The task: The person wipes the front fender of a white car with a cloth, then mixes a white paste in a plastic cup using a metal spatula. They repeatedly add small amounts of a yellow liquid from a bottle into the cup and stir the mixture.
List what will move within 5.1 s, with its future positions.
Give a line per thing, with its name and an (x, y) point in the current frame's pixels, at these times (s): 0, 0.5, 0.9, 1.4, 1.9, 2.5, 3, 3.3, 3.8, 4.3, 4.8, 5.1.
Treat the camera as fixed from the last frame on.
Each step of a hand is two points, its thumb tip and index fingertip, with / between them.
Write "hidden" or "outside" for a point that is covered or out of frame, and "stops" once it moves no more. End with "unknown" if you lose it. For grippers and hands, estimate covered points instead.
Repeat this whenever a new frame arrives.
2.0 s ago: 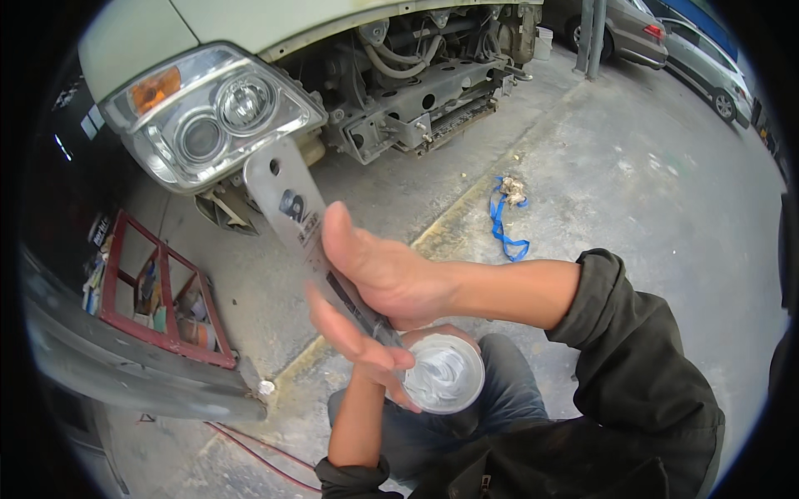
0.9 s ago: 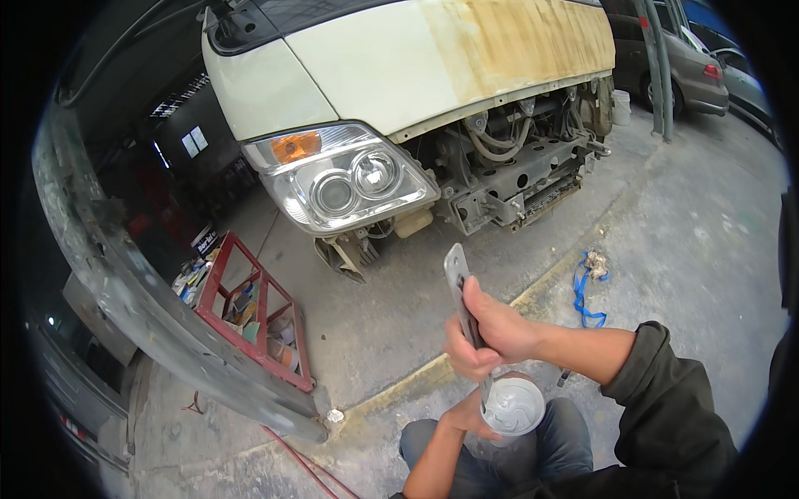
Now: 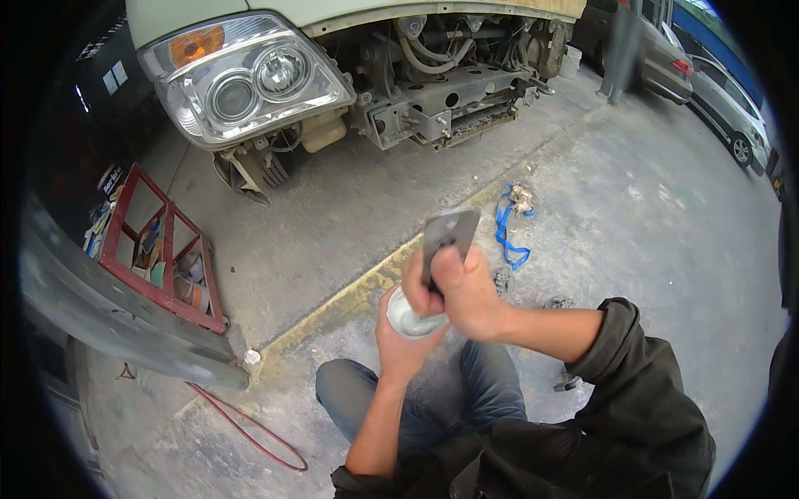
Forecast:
plastic cup of white paint: (416, 313) (435, 324) (432, 348) (433, 317) (445, 312) (458, 342) (436, 295) (433, 291) (375, 252) (307, 79) outside outside
slotted metal mixing spatula: (441, 262) (468, 272) (437, 225) (461, 244) (478, 246) (492, 252) (454, 193) (450, 178) (362, 133) outside outside outside
left hand: (452, 326)/(407, 286) (465, 343)/(435, 293) (439, 383)/(448, 316) (466, 329)/(424, 288) (473, 329)/(430, 286) (461, 378)/(468, 293) (465, 311)/(421, 270) (459, 306)/(419, 263) (398, 270)/(367, 228) (335, 82)/(310, 63) outside outside
right hand: (439, 251)/(424, 306) (495, 244)/(459, 315) (472, 135)/(444, 274) (477, 234)/(442, 284) (511, 227)/(458, 288) (534, 201)/(479, 323) (461, 158)/(432, 230) (457, 150)/(429, 220) (377, 98)/(354, 173) outside outside outside

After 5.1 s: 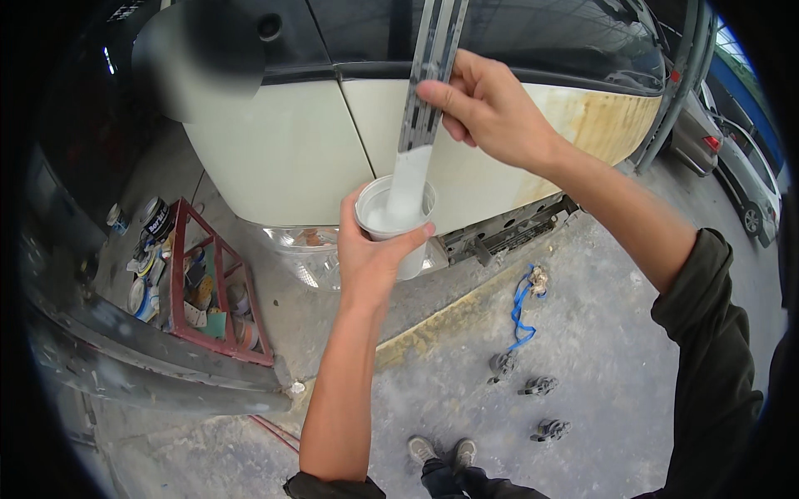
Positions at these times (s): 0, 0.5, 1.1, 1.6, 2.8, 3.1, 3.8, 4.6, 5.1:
plastic cup of white paint: (396, 212) (397, 200) (400, 209) (401, 211) (395, 203) (399, 203) (409, 200) (397, 208) (394, 206)
slotted metal mixing spatula: (424, 100) (397, 93) (405, 91) (391, 100) (402, 104) (394, 96) (404, 101) (403, 128) (387, 108)
left hand: (433, 226)/(382, 186) (435, 212)/(384, 175) (437, 221)/(384, 183) (439, 224)/(385, 184) (432, 217)/(382, 178) (436, 218)/(385, 176) (447, 215)/(396, 172) (435, 218)/(388, 177) (432, 222)/(381, 177)
right hand: (423, 94)/(435, 103) (392, 119)/(407, 122) (399, 50)/(418, 68) (378, 34)/(393, 56) (395, 82)/(408, 100) (383, 31)/(395, 57) (392, 41)/(407, 62) (397, 120)/(410, 136) (383, 34)/(396, 61)

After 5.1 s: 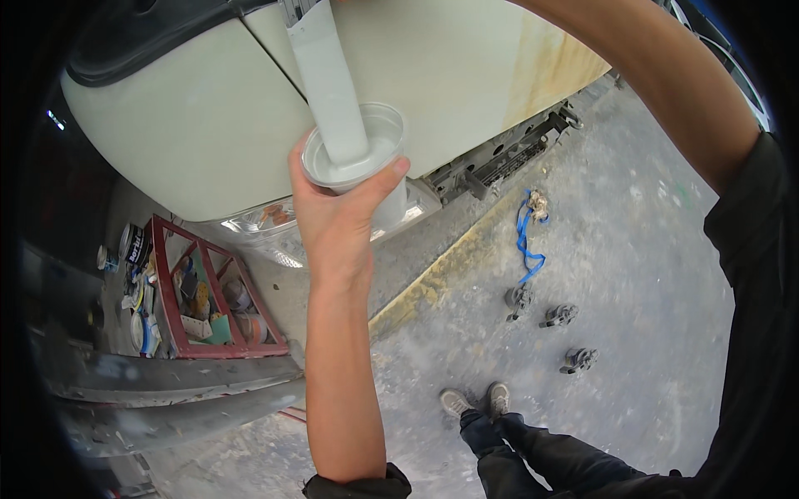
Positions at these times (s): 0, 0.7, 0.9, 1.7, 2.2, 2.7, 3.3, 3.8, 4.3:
plastic cup of white paint: (356, 152) (415, 234) (469, 324) (473, 347) (481, 353) (502, 384) (484, 347) (492, 353) (460, 352)
slotted metal mixing spatula: (312, 31) (468, 131) (476, 234) (492, 326) (513, 356) (494, 369) (516, 347) (494, 296) (437, 311)
left hand: (409, 161)/(333, 123) (458, 258)/(392, 204) (491, 348)/(451, 298) (491, 354)/(469, 325) (497, 360)/(478, 335) (489, 403)/(511, 365) (501, 353)/(476, 334) (504, 365)/(485, 337) (468, 360)/(445, 341)
right hand: outside (439, 223)/(441, 211) (473, 297)/(471, 282) (492, 325)/(486, 345) (513, 358)/(505, 369) (498, 355)/(500, 384) (517, 345)/(503, 352) (543, 297)/(513, 295) (557, 313)/(548, 317)

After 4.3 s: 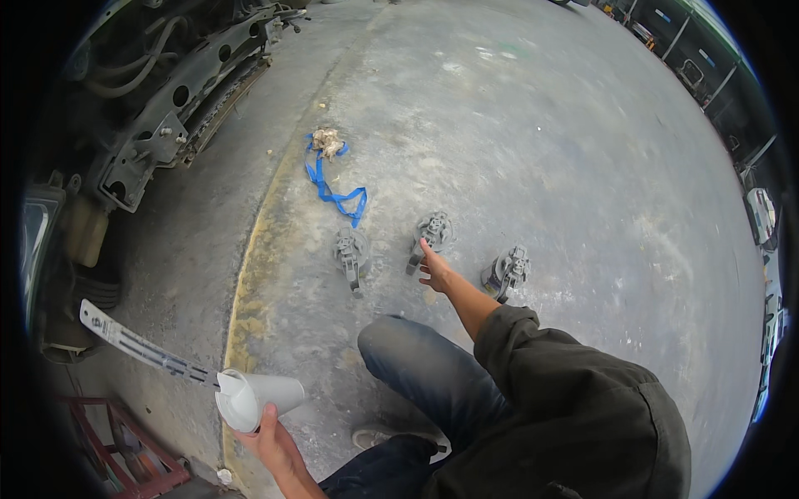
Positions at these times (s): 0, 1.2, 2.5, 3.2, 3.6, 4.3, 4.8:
plastic cup of white paint: (256, 398) (277, 336) hidden (290, 329) (300, 331) stops
slotted metal mixing spatula: (160, 356) (203, 262) hidden (221, 253) (230, 248) (219, 246) (223, 249)
tint can with gray pouring lid: (433, 233) (231, 309) (216, 331) (295, 270) (290, 293) (280, 292) (291, 279)
left hand: (268, 408)/(226, 391) (314, 344)/(251, 323) unknown
right hand: (420, 239)/(420, 253) (182, 289)/(256, 170) (168, 371)/(199, 231) (210, 218)/(303, 187) (215, 277)/(287, 204) (214, 322)/(275, 219) (229, 315)/(285, 209)

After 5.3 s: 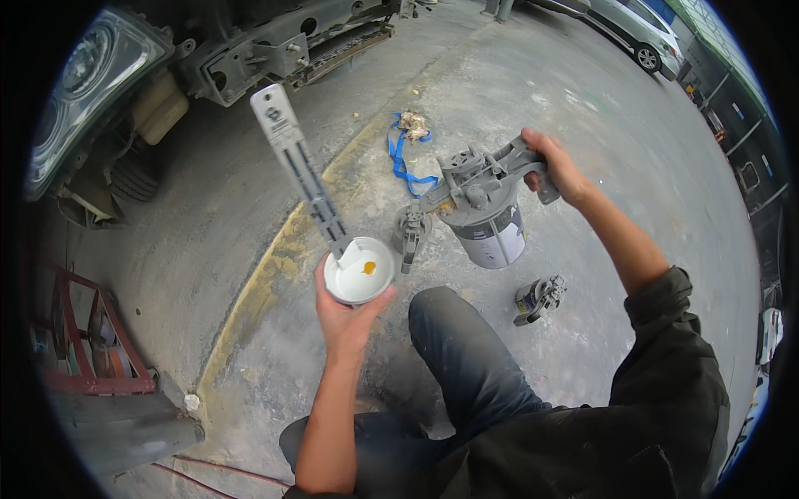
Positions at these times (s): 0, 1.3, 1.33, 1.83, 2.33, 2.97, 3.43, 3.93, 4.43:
plastic cup of white paint: (358, 271) (382, 300) (378, 298) (374, 302) (368, 298) (367, 304) (371, 301) (380, 298) (393, 330)
slotted metal mixing spatula: (306, 181) (336, 176) (346, 182) (388, 226) (368, 209) (380, 278) (395, 269) (409, 231) (394, 254)
tint can with gray pouring lid: (484, 212) hidden hidden (460, 258) stops
left hand: (393, 289)/(337, 249) (410, 327)/(365, 266) (408, 326)/(362, 266) (407, 316)/(358, 267) (401, 315)/(348, 269) (402, 318)/(350, 268) (404, 318)/(354, 268) (407, 319)/(360, 266) (413, 370)/(394, 290)
right hand: (523, 131)/(520, 169) (331, 145)/(353, 244) (336, 156)/(356, 250) (373, 270)/(361, 320) (384, 219)/(357, 289) (402, 248)/(366, 305) (431, 254)/(381, 307) (435, 222)/(389, 294) (387, 215)/(406, 340)

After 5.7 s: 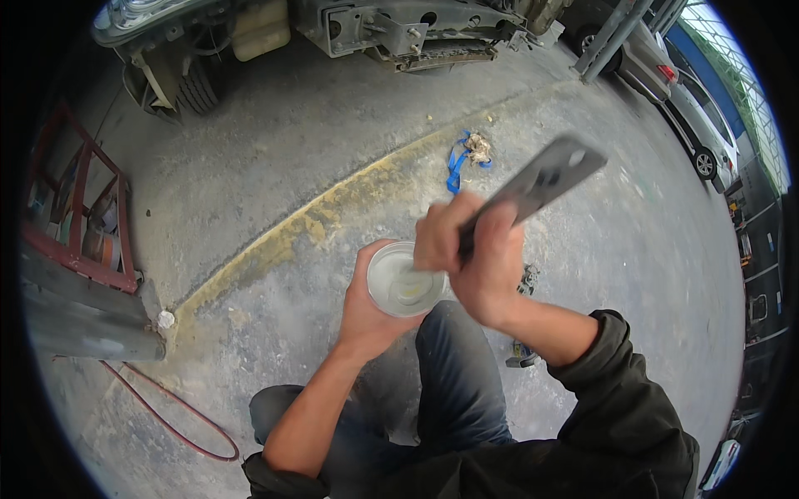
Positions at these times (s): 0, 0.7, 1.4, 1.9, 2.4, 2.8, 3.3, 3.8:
plastic cup of white paint: (406, 279) (410, 283) (430, 351) (406, 277) (415, 279) (415, 285) (435, 344) (403, 284)
slotted metal mixing spatula: (499, 215) (514, 225) (414, 211) (508, 166) (519, 189) (509, 244) (374, 256) (494, 153)
left hand: (434, 308)/(399, 245) (435, 318)/(407, 250) (408, 385)/(437, 322) (432, 304)/(398, 240) (435, 308)/(404, 244) (440, 310)/(412, 245) (419, 373)/(435, 302) (425, 314)/(395, 248)
right hand: (531, 203)/(455, 249) (556, 220)/(466, 265) (435, 164)/(425, 310) (556, 153)/(450, 217) (556, 201)/(455, 245) (565, 237)/(459, 275) (391, 199)/(416, 313) (528, 137)/(430, 220)

